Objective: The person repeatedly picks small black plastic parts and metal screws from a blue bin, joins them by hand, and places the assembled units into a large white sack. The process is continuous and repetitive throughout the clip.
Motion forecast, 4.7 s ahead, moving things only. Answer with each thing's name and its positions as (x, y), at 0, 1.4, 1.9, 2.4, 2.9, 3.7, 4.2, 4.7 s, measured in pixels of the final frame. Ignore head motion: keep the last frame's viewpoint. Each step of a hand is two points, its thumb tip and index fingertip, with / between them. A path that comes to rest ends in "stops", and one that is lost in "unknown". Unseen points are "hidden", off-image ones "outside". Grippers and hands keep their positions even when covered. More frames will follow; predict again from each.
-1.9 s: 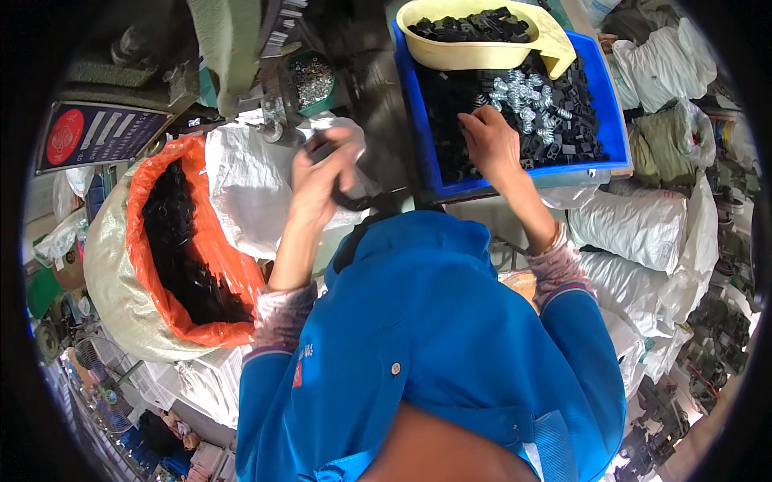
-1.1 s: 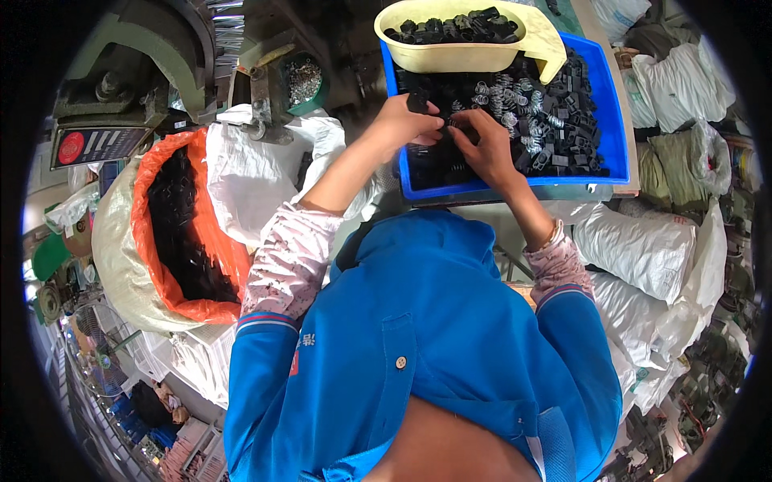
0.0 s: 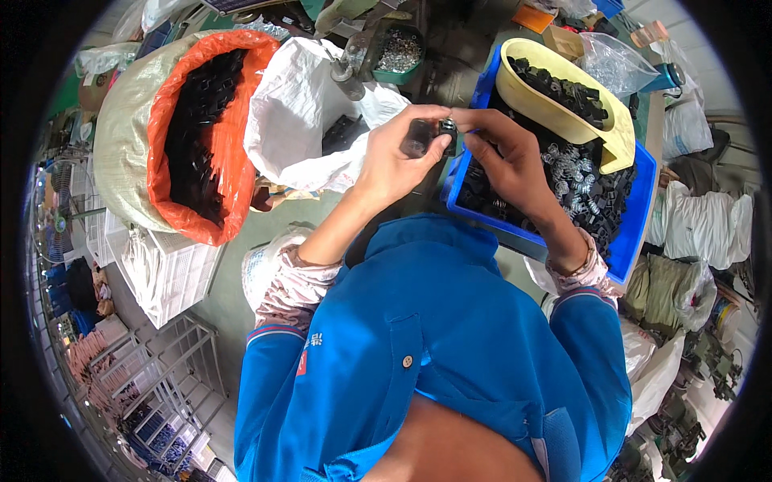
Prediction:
curved black plastic handle: (419, 136) (412, 185) (425, 184) (427, 179) (434, 169) (455, 150) (435, 153) (417, 135)
black plastic insert with spring: (448, 128) (476, 129) (467, 137) (464, 140) (463, 141) (474, 136) hidden hidden
left hand: (450, 140)/(442, 119) (431, 153)/(437, 148) (446, 177)/(455, 158) (447, 171)/(456, 154) (453, 168)/(456, 150) (475, 159)/(463, 142) (456, 156)/(436, 156) (430, 135)/(411, 142)
right hand: (467, 139)/(461, 118) (499, 117)/(485, 109) (483, 127)/(478, 124) (479, 130)/(475, 127) (477, 137)/(476, 134) (488, 144)/(485, 140) (577, 106)/(576, 94) (575, 92)/(577, 92)

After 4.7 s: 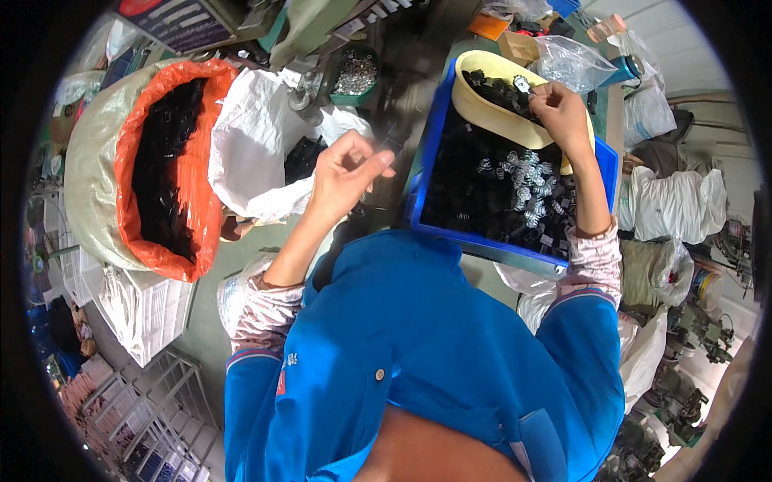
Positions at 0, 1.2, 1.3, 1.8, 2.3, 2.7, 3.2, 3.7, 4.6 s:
curved black plastic handle: (376, 159) (293, 132) (290, 127) (282, 99) (300, 99) (322, 98) (270, 148) hidden hidden
small black plastic hinge piece: (523, 86) (321, 112) (318, 110) (309, 88) (337, 89) (357, 88) hidden hidden hidden
left hand: (389, 158)/(371, 166) (294, 145)/(277, 147) (291, 141)/(276, 142) (283, 108)/(291, 82) (277, 114)/(278, 102) (279, 120)/(281, 106) (203, 184)/(189, 174) (144, 192)/(139, 186) (424, 168)/(423, 162)
right hand: (532, 99)/(534, 98) (331, 114)/(325, 103) (326, 113)/(320, 103) (320, 93)/(320, 87) (361, 76)/(360, 71) (388, 88)/(388, 77) (392, 69)/(392, 63) (314, 83)/(315, 84) (458, 183)/(456, 183)

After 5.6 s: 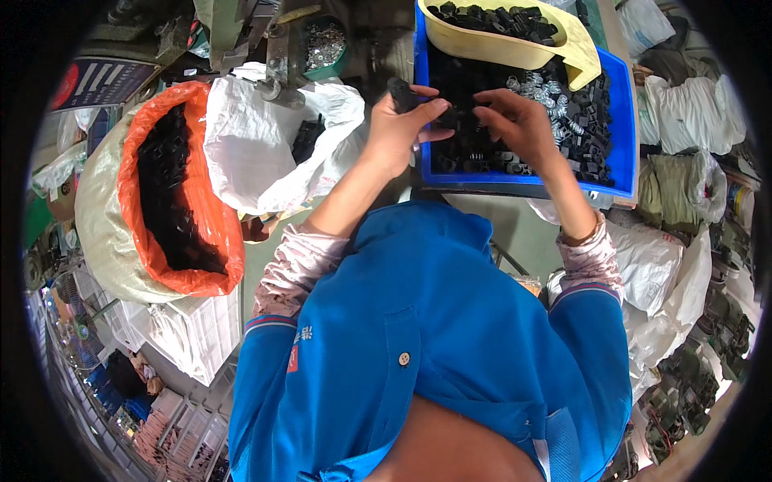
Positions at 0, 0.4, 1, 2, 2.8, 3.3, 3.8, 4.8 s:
curved black plastic handle: (403, 98) (384, 110) (364, 135) (313, 128) (342, 169) (360, 161) (370, 150) (359, 145)
black plastic insert with spring: (448, 117) (427, 120) (395, 125) (364, 107) (368, 100) (371, 110) (375, 113) hidden
left hand: (440, 104)/(436, 94) (423, 120)/(423, 98) (400, 141)/(391, 120) (345, 124)/(345, 124) (339, 146)/(348, 124) (369, 155)/(372, 129) (374, 136)/(370, 115) (364, 116)/(355, 131)
right hand: (477, 118)/(475, 103) (483, 153)/(480, 147) (415, 122)/(407, 114) (381, 107)/(367, 95) (385, 79)/(370, 72) (380, 94)/(370, 86) (385, 107)/(379, 102) (495, 13)/(504, 20)

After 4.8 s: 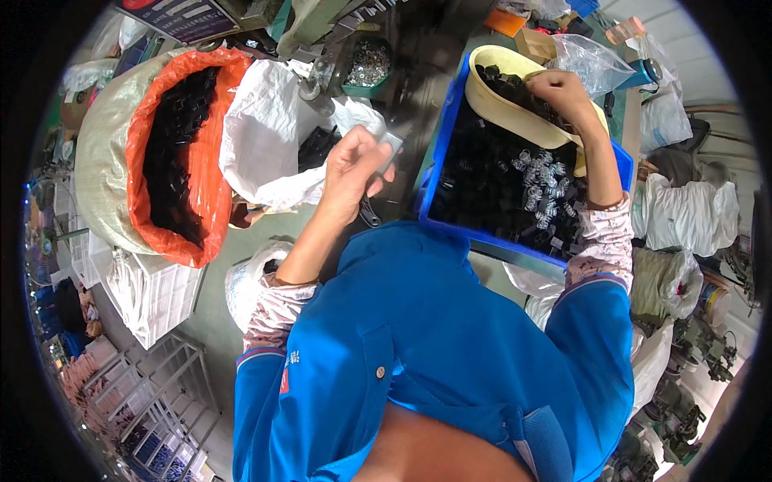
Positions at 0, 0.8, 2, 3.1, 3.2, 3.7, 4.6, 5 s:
curved black plastic handle: (374, 171) (339, 146) (295, 96) (327, 94) (345, 87) hidden hidden hidden
curved black plastic handle: hidden hidden hidden hidden hidden hidden (258, 145) (305, 165)
small black plastic hinge piece: hidden (393, 114) (319, 84) (363, 83) (374, 75) hidden hidden hidden
left hand: (388, 146)/(374, 157) (346, 142)/(335, 153) (287, 113)/(279, 104) (289, 104)/(288, 91) (291, 104)/(290, 88) (189, 161)/(176, 157) (255, 165)/(261, 146) (309, 178)/(319, 138)
right hand: (531, 86)/(537, 95) (401, 116)/(391, 100) (328, 98)/(325, 79) (395, 75)/(392, 62) (400, 74)/(396, 62) (416, 61)/(418, 54) (301, 78)/(306, 74) (469, 178)/(471, 172)

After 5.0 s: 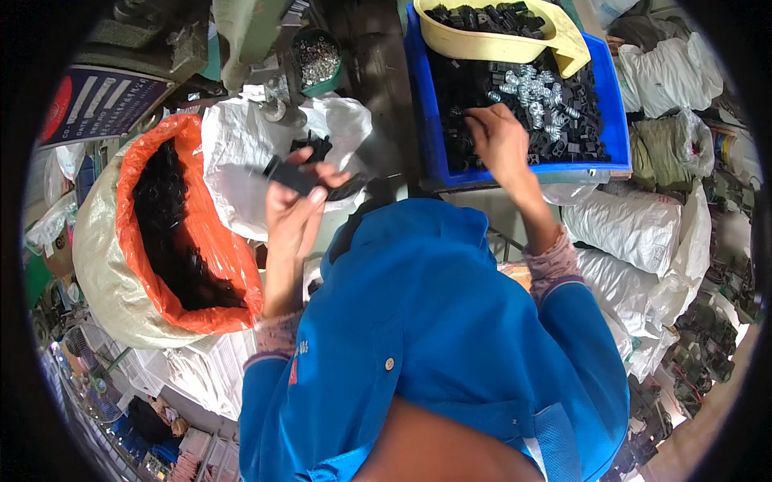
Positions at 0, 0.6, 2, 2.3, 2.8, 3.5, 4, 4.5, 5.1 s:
curved black plastic handle: (308, 183) hidden (357, 146) (351, 145) (339, 138) (381, 167) (395, 159) (404, 132) (377, 146)
black plastic insert with spring: hidden hidden (385, 127) (393, 127) (391, 123) (402, 105) (407, 114) hidden hidden
left hand: (318, 194)/(308, 151) (451, 161)/(460, 152) (395, 137)/(373, 118) (379, 139)/(372, 130) (376, 136)/(368, 126) (392, 157)/(391, 132) (407, 147)/(405, 124) (417, 132)/(403, 127) (392, 137)/(378, 151)
right hand: (468, 122)/(467, 115) (499, 117)/(501, 111) (411, 129)/(398, 118) (413, 123)/(399, 119) (409, 121)/(397, 107) (415, 84)/(403, 75) (416, 107)/(409, 98) (437, 116)/(426, 109) (460, 5)/(477, 3)

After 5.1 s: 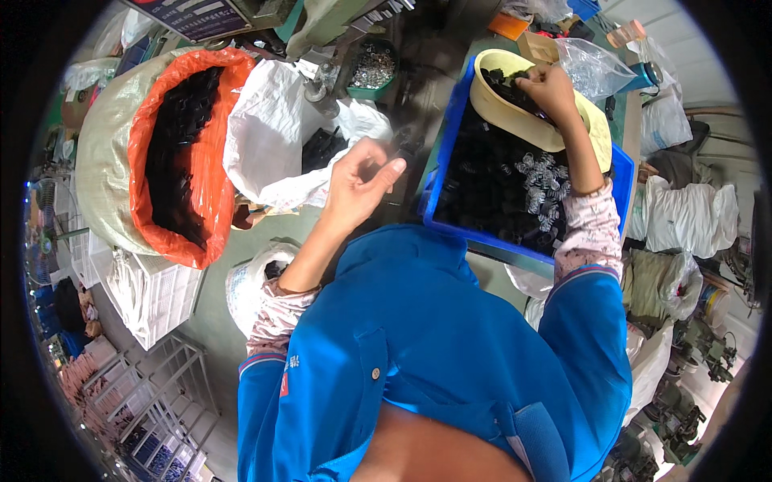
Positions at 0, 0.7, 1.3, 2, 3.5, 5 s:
curved black plastic handle: (384, 165) (325, 137) (309, 111) (311, 91) hidden hidden
small black plastic hinge piece: (519, 80) (366, 110) (342, 95) (341, 83) hidden hidden
left hand: (400, 164)/(382, 170) (333, 152)/(316, 155) (305, 128)/(290, 129) (300, 104)/(298, 88) (172, 181)/(164, 177) (418, 181)/(415, 167)
right hand: (518, 78)/(534, 82) (375, 122)/(367, 102) (343, 109)/(338, 92) (338, 95)/(342, 79) (355, 78)/(357, 72) (464, 174)/(463, 172)

